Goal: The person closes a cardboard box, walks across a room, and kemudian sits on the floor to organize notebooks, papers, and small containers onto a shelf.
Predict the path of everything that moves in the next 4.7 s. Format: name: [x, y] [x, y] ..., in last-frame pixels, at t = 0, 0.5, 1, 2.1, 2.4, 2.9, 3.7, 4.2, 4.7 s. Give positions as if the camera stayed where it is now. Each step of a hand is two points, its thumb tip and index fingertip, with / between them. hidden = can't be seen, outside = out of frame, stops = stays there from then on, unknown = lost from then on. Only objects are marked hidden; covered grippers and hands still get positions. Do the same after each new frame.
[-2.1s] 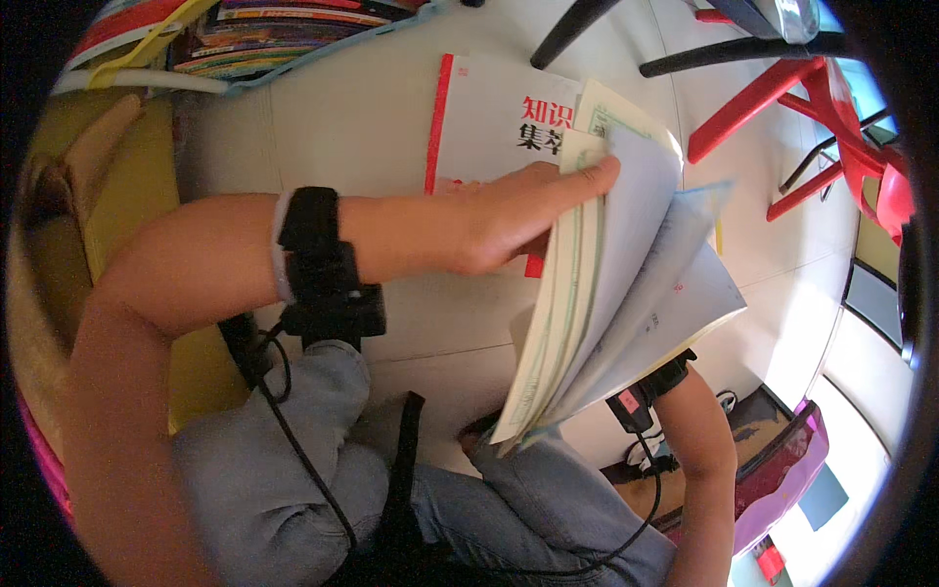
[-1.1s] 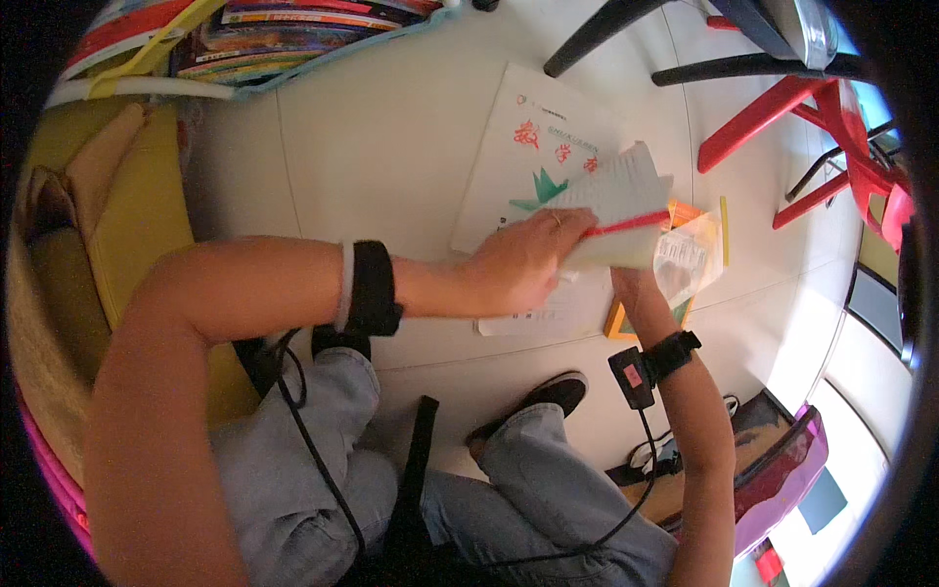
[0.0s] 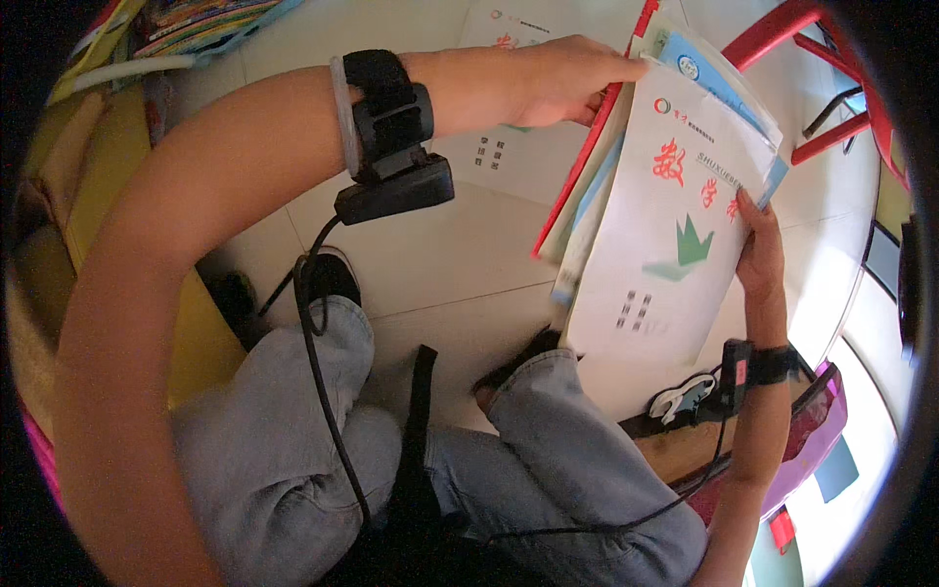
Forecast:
stack of booklets with blue workbook: [668, 169] [689, 161] stops
white book with red spine: [599, 132] [629, 131] stops
math notebook with lined yellow pages: [672, 220] [669, 200] [669, 200] [669, 200] [669, 200] [671, 193] [682, 218] [673, 219] [663, 221]
math notebook with green bird cover: [521, 110] [528, 106] [513, 148] [506, 155] [509, 153] [499, 134] [497, 143] stops
left hand: [654, 73]/[654, 84] [465, 171]/[491, 157] [470, 112]/[464, 124] [466, 89]/[457, 101] [463, 105]/[455, 118] outside [607, 231]/[594, 239] [610, 183]/[624, 194] [594, 207]/[601, 208]
right hand: [741, 193]/[729, 176] [739, 182]/[752, 169] [611, 210]/[602, 201] [587, 233]/[570, 220] [583, 230]/[568, 218] [599, 265]/[600, 229] [678, 274]/[678, 269] [695, 238]/[679, 243] [713, 234]/[697, 232]

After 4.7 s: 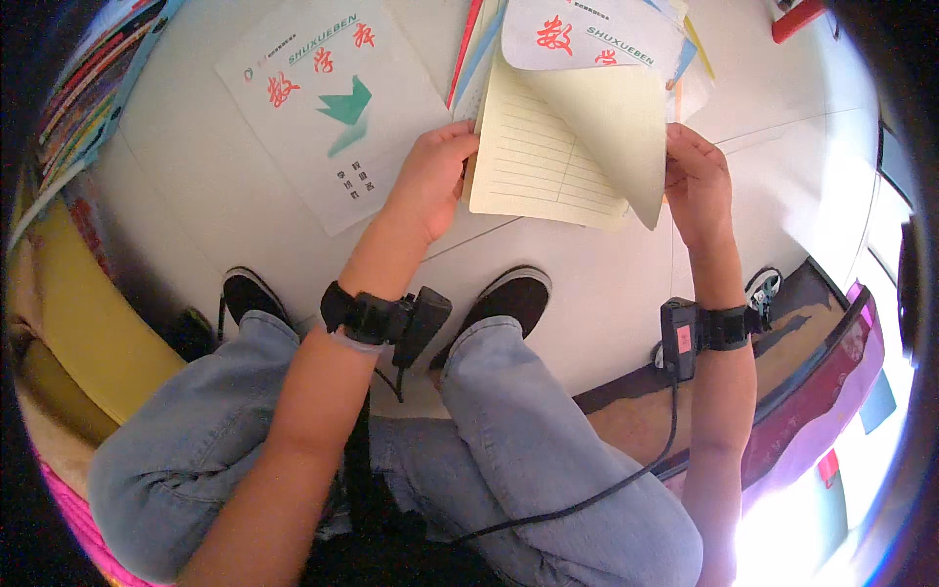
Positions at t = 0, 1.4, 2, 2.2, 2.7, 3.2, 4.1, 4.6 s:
math notebook with lined yellow pages: [575, 125] [574, 99] [567, 98] [570, 93] [569, 96] [590, 108] [550, 131] [477, 155]
left hand: [486, 133]/[504, 131] [491, 117]/[509, 129] [498, 124]/[512, 132] [501, 123]/[514, 135] [510, 142]/[501, 136] [556, 49]/[535, 26] [487, 99]/[519, 61] [404, 185]/[399, 162]
right hand: [670, 129]/[647, 131] [752, 129]/[715, 105] [829, 99]/[809, 88] unknown

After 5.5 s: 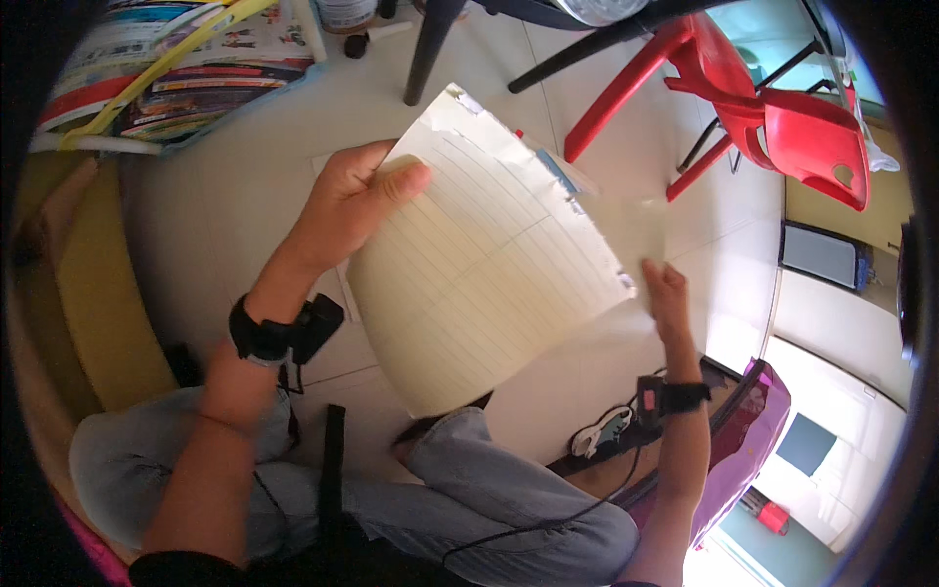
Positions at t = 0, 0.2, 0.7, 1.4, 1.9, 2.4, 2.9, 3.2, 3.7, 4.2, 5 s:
math notebook with lined yellow pages: [477, 249] [493, 248] [497, 289] [522, 231] [423, 268] [484, 279] [472, 259] [451, 223] [418, 223] [394, 243] [363, 256]
torn front cover with yellow page: [628, 238] [620, 241] [590, 254] [490, 294] stops
white back cover with recycling symbols: hidden hidden hidden hidden [434, 274] [493, 278] [477, 265] [468, 279] [629, 281] [761, 225] [565, 248]
left hand: [432, 175]/[449, 165] [436, 163]/[452, 159] [485, 256]/[467, 262] [427, 249]/[422, 223] [425, 242]/[421, 193] [466, 288]/[496, 233] [455, 280]/[483, 224] [440, 255]/[437, 191] [428, 258]/[435, 240] [358, 212]/[378, 206] [319, 218]/[322, 215]
right hand: [632, 264]/[632, 277] [602, 281]/[615, 265] [541, 232]/[576, 167] [759, 214]/[749, 182] [447, 384]/[432, 365] [558, 214]/[526, 172] [544, 215]/[531, 195] [547, 259]/[546, 257] [769, 275]/[780, 280] [753, 274]/[745, 270] [578, 269]/[578, 250]

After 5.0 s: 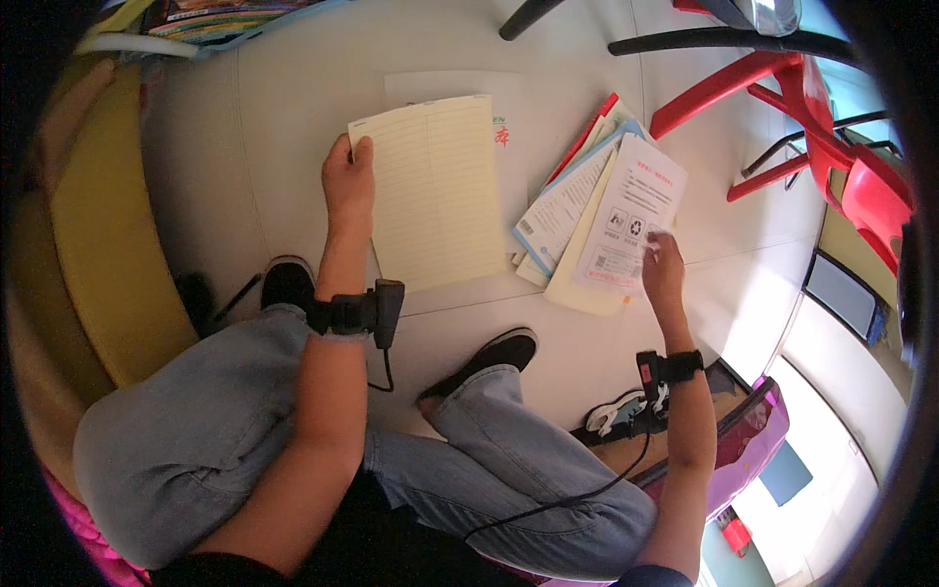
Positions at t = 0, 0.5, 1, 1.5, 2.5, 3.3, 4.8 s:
math notebook with lined yellow pages: [433, 191] [423, 192] [389, 164] stops
math notebook with green bird cover: [477, 132] [497, 132] [629, 119] [452, 211] [490, 219] [461, 197] [503, 224]
white back cover with recycling symbols: [631, 217] [643, 197] [643, 197] [643, 197] [643, 197] [643, 197] hidden
white back cover with recycling symbols: hidden hidden hidden [457, 211] [496, 222] [769, 207] [638, 198]
left hand: [370, 141]/[372, 138] [375, 153]/[375, 151] [383, 140]/[357, 124] [465, 204]/[463, 192] [357, 187]/[356, 152] [384, 162]/[387, 154] [513, 192]/[511, 145]
right hand: [637, 240]/[640, 221] [524, 145]/[532, 155] [617, 198]/[634, 153] [559, 219]/[562, 199] [631, 148]/[618, 124] [812, 250]/[801, 227] [569, 221]/[564, 205]

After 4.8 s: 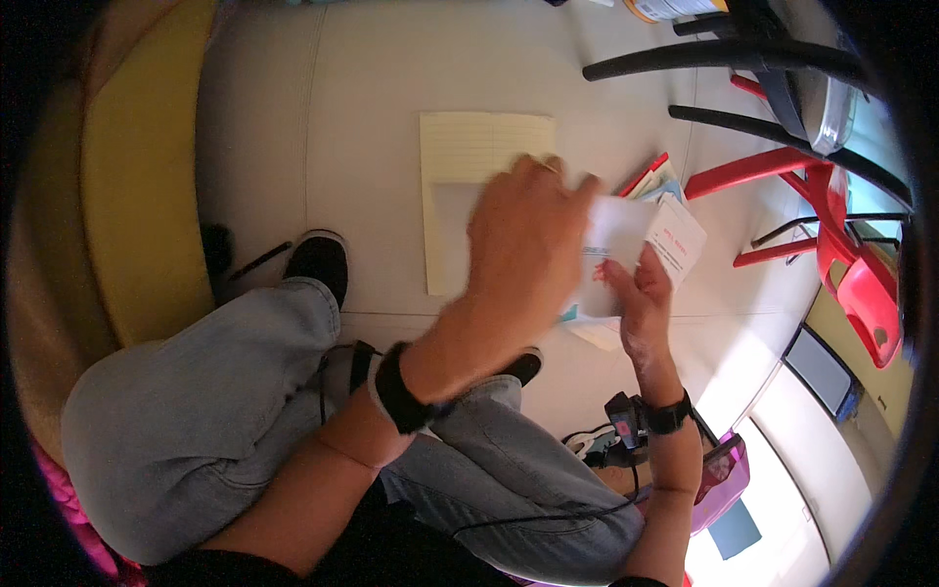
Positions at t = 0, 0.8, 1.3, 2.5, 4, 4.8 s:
math notebook with lined yellow pages: [477, 169] hidden hidden [503, 134] hidden hidden
math notebook with green bird cover: [572, 257] [491, 206] [493, 205] [504, 138] [476, 193] [457, 231]
left hand: [576, 227]/[587, 185] [445, 129]/[442, 116] [466, 131]/[461, 116] [404, 95]/[408, 77] [501, 119]/[507, 117] [498, 148]/[499, 145]
right hand: [607, 260]/[604, 244] [550, 178]/[545, 185] [550, 177]/[549, 183] [600, 207]/[603, 183] [527, 226]/[530, 235] [700, 61]/[707, 62]

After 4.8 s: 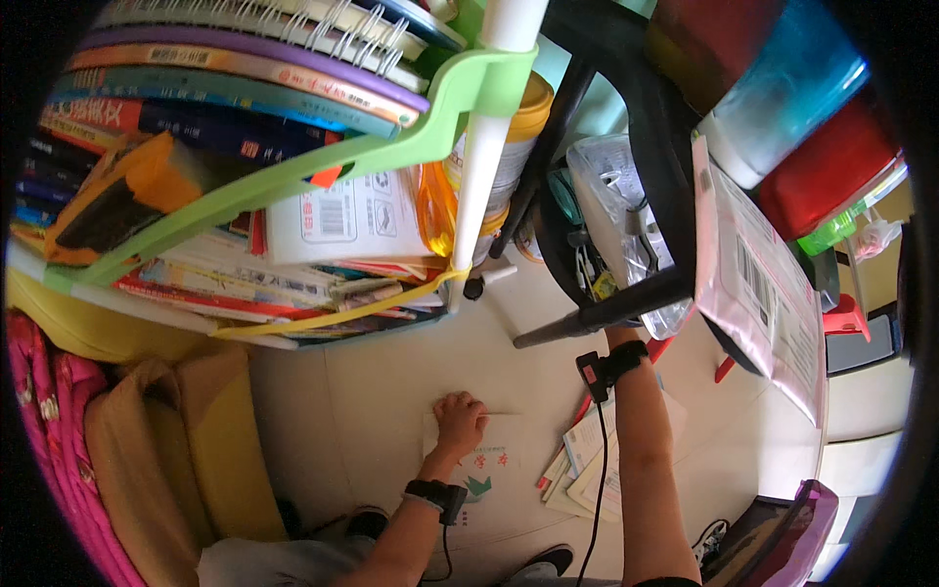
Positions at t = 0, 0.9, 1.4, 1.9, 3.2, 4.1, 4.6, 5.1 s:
tin can with yellow rim: [528, 242] [584, 360] [574, 437] stops
whitish cardboard tube roll: hidden [614, 344] [568, 436] [678, 411] [567, 474] stops
long pink packet: hidden [607, 326] [594, 410] [594, 410] [574, 411] [494, 415] [492, 415] [483, 407]
clear plastic bag of small items: hidden hidden hidden [577, 442] [571, 439] [565, 436] [581, 424] [609, 417]
left hand: [485, 421]/[485, 418] [481, 415]/[483, 414] [486, 444]/[488, 437] [543, 428]/[552, 419] [576, 419]/[573, 395] [459, 409]/[461, 382] [456, 406]/[459, 383] [446, 396]/[457, 381]
right hand: [604, 264]/[610, 258] [599, 379]/[624, 356] [566, 467]/[593, 422] [676, 418]/[686, 406] [590, 431]/[587, 410] [572, 422]/[568, 412] [606, 406]/[606, 392] [660, 397]/[649, 365]

